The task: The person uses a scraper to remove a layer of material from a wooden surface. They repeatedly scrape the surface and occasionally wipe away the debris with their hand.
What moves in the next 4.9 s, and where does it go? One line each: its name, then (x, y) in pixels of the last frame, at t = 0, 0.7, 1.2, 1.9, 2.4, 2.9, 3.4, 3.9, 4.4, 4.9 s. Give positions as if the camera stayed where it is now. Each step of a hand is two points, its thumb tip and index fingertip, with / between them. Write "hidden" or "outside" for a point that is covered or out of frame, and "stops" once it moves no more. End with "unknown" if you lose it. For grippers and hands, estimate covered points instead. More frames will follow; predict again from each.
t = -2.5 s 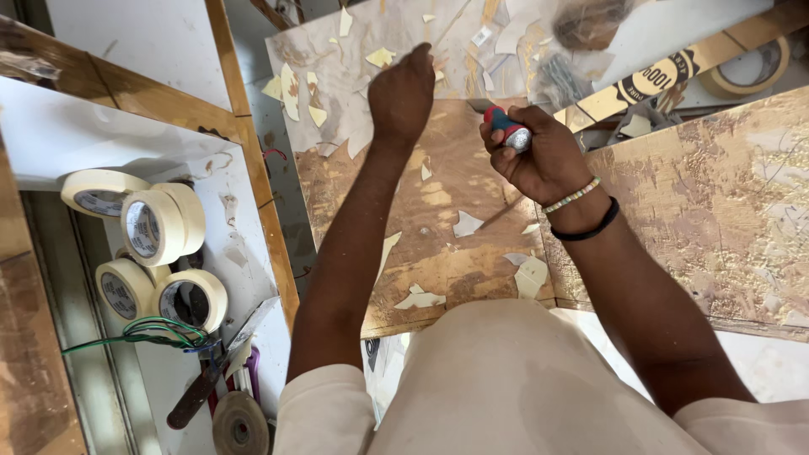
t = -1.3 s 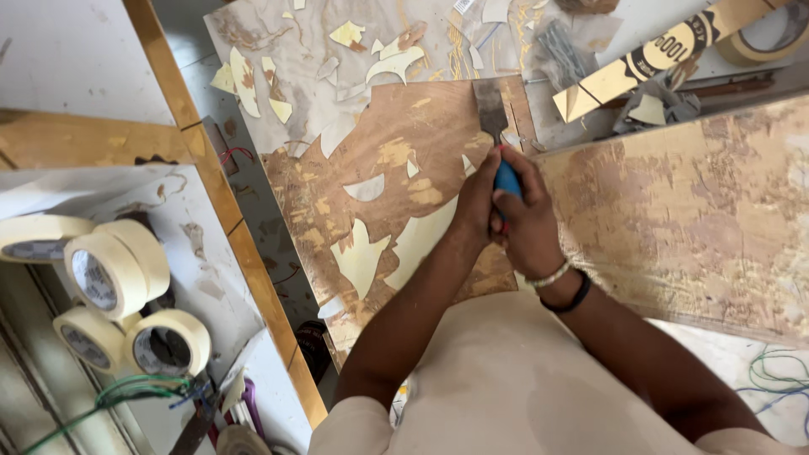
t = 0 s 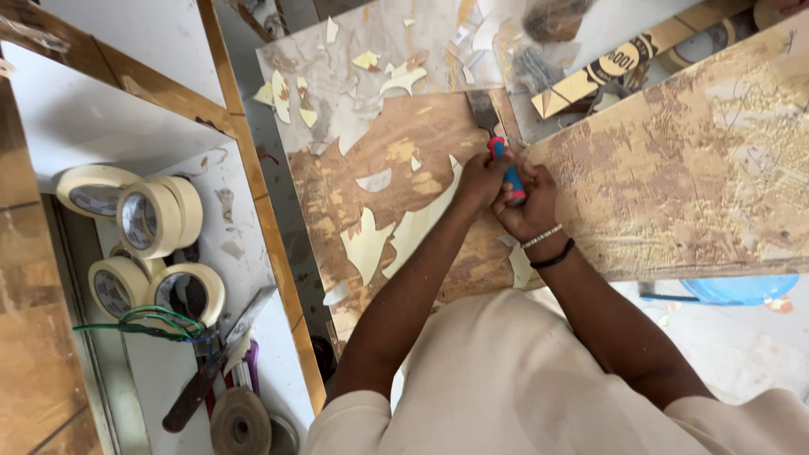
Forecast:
scraper with blue and red handle: (497, 147) (488, 148) (497, 146) (487, 148) (486, 129) (485, 147) (441, 166) (431, 141) (445, 145) (426, 119)
left hand: (511, 149)/(513, 165) (494, 153)/(498, 161) (500, 150)/(511, 162) (513, 175)/(481, 145) (498, 156)/(478, 134) (479, 185)/(491, 169) (456, 184)/(464, 191) (432, 147)/(442, 155) (447, 153)/(456, 149) (428, 125)/(441, 130)
right hand: (525, 162)/(503, 153) (503, 156)/(485, 152) (513, 152)/(497, 153) (509, 169)/(493, 178) (504, 145)/(484, 152) (483, 168)/(490, 154) (460, 177)/(448, 183) (445, 150)/(436, 154) (461, 153)/(449, 169) (440, 124)/(434, 136)

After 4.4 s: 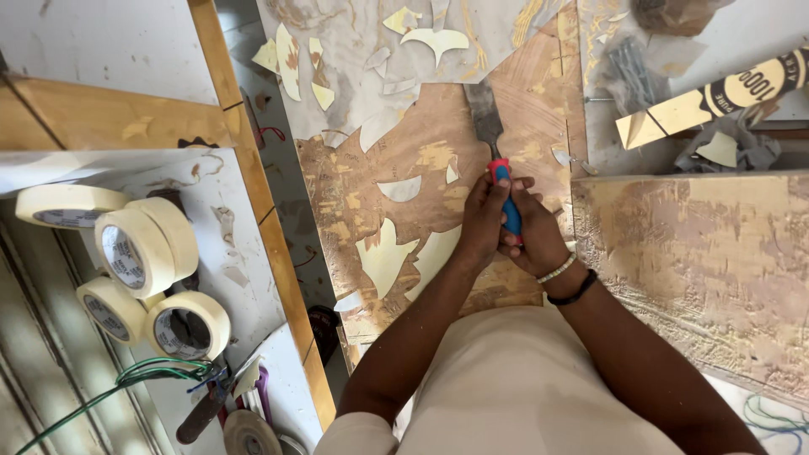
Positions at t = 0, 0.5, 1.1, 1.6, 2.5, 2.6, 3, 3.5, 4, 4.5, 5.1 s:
scraper with blue and red handle: (499, 166) (480, 127) (442, 181) (443, 174) (436, 176) (438, 186) (435, 184) (430, 155) (433, 157) (445, 215) (440, 196)
left hand: (501, 177)/(512, 168) (480, 131)/(495, 140) (443, 188)/(457, 190) (442, 176)/(459, 185) (441, 185)/(449, 189) (438, 187)/(446, 202) (433, 183)/(434, 211) (425, 164)/(451, 168) (436, 161)/(446, 167) (442, 212)/(454, 226) (436, 196)/(450, 187)
right hand: (519, 178)/(501, 196) (497, 138)/(487, 152) (463, 200)/(461, 211) (460, 184)/(453, 202) (458, 190)/(451, 207) (453, 196)/(449, 214) (453, 191)/(442, 209) (443, 173)/(435, 185) (456, 173)/(438, 176) (463, 226)/(453, 234) (453, 210)/(445, 227)

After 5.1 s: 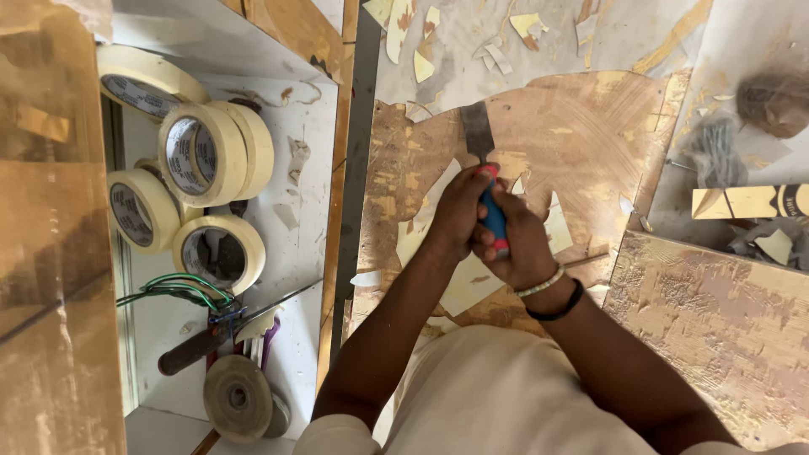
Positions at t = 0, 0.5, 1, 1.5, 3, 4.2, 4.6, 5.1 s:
scraper with blue and red handle: (488, 172) (496, 164) (515, 204) (615, 207) (606, 150) (591, 138) (611, 135) (592, 126)
left hand: (483, 172)/(495, 168) (501, 164)/(493, 165) (513, 202)/(519, 202) (626, 201)/(629, 206) (622, 146)/(603, 156) (595, 122)/(592, 138) (615, 122)/(609, 142) (595, 111)/(598, 127)
right hand: (499, 187)/(488, 202) (513, 179)/(491, 185) (525, 223)/(511, 227) (630, 257)/(622, 227) (626, 177)/(616, 180) (618, 170)/(611, 154) (641, 162)/(625, 146) (580, 168)/(578, 162)

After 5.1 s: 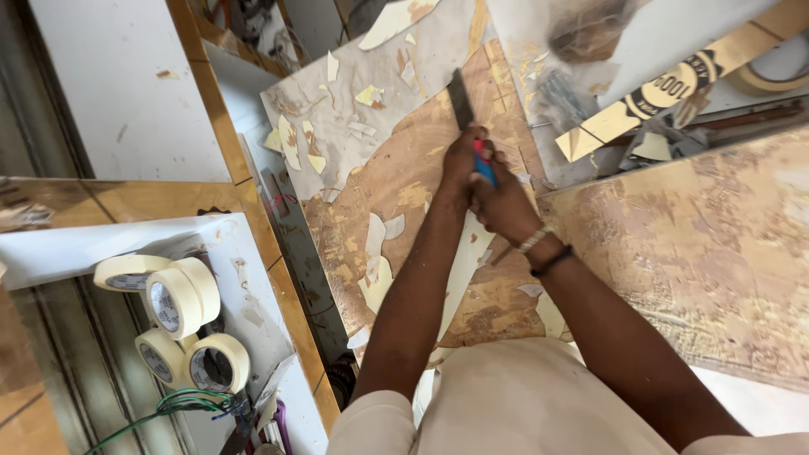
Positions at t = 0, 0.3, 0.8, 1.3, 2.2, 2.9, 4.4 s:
scraper with blue and red handle: (475, 139) (472, 147) (492, 132) (473, 165) (476, 148) (491, 165) (501, 202)
left hand: (478, 124)/(488, 135) (470, 126)/(482, 141) (490, 117)/(500, 129) (471, 146)/(483, 156) (477, 124)/(494, 137) (491, 146)/(504, 145) (506, 174)/(520, 181)
right hand: (473, 180)/(474, 173) (487, 169)/(484, 169) (510, 145)/(502, 134) (488, 193)/(479, 183) (485, 178)/(472, 178) (508, 177)/(500, 185) (519, 229)/(509, 241)

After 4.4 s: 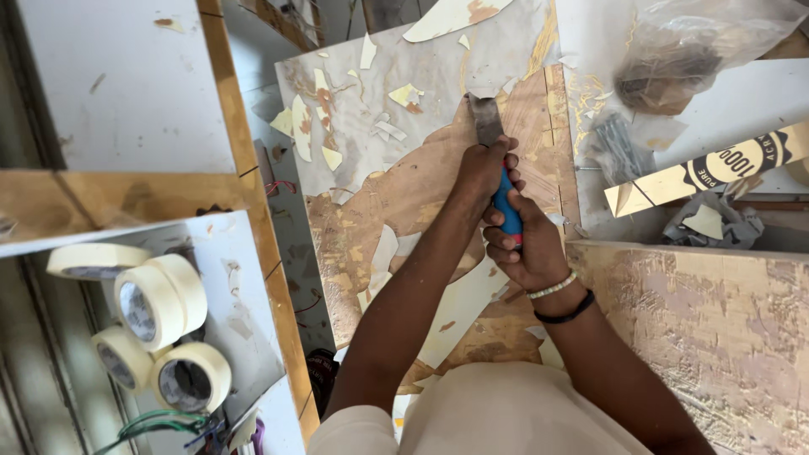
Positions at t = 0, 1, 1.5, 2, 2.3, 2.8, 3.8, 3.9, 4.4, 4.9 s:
scraper with blue and red handle: (497, 164) (520, 239) (534, 243) (501, 216) (488, 215) (452, 182) (500, 201) (507, 199) (502, 225) (494, 221)
left hand: (504, 138)/(517, 149) (488, 217)/(498, 213) (520, 265)/(528, 246) (499, 204)/(514, 208) (491, 203)/(502, 212) (446, 176)/(464, 180) (503, 189)/(510, 201) (508, 181)/(517, 196) (495, 205)/(515, 214) (497, 204)/(510, 219)
right hand: (513, 191)/(502, 201) (526, 271)/(515, 249) (563, 269)/(538, 262) (517, 240)/(511, 240) (509, 240)/(505, 243) (454, 217)/(453, 215) (512, 226)/(500, 221) (505, 236)/(499, 229) (517, 247)/(512, 260) (506, 248)/(504, 258)

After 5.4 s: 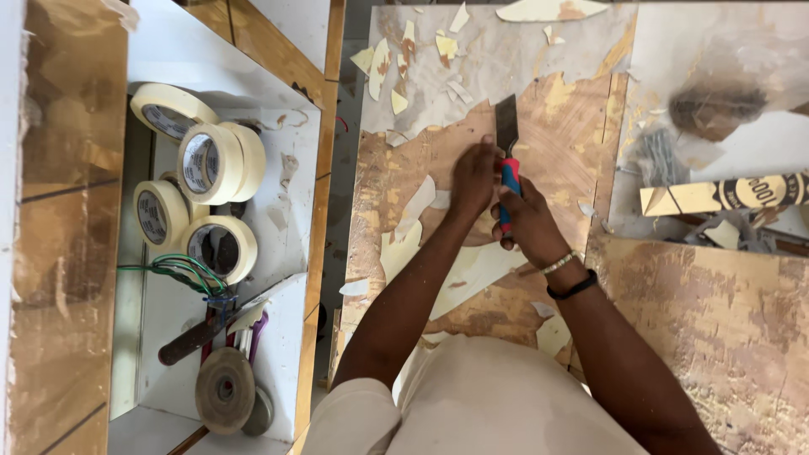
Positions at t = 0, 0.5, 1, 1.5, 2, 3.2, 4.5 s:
scraper with blue and red handle: (509, 166) (466, 118) (472, 117) (542, 119) (493, 122) (486, 176) (481, 164)
left hand: (487, 144)/(495, 145) (462, 170)/(456, 162) (458, 171)/(451, 164) (484, 98)/(459, 55) (484, 140)/(453, 104) (483, 157)/(502, 172) (481, 144)/(492, 166)
right hand: (505, 186)/(500, 191) (467, 146)/(475, 110) (472, 150)/(475, 134) (531, 152)/(531, 135) (495, 146)/(503, 120) (497, 203)/(491, 208) (489, 186)/(488, 189)

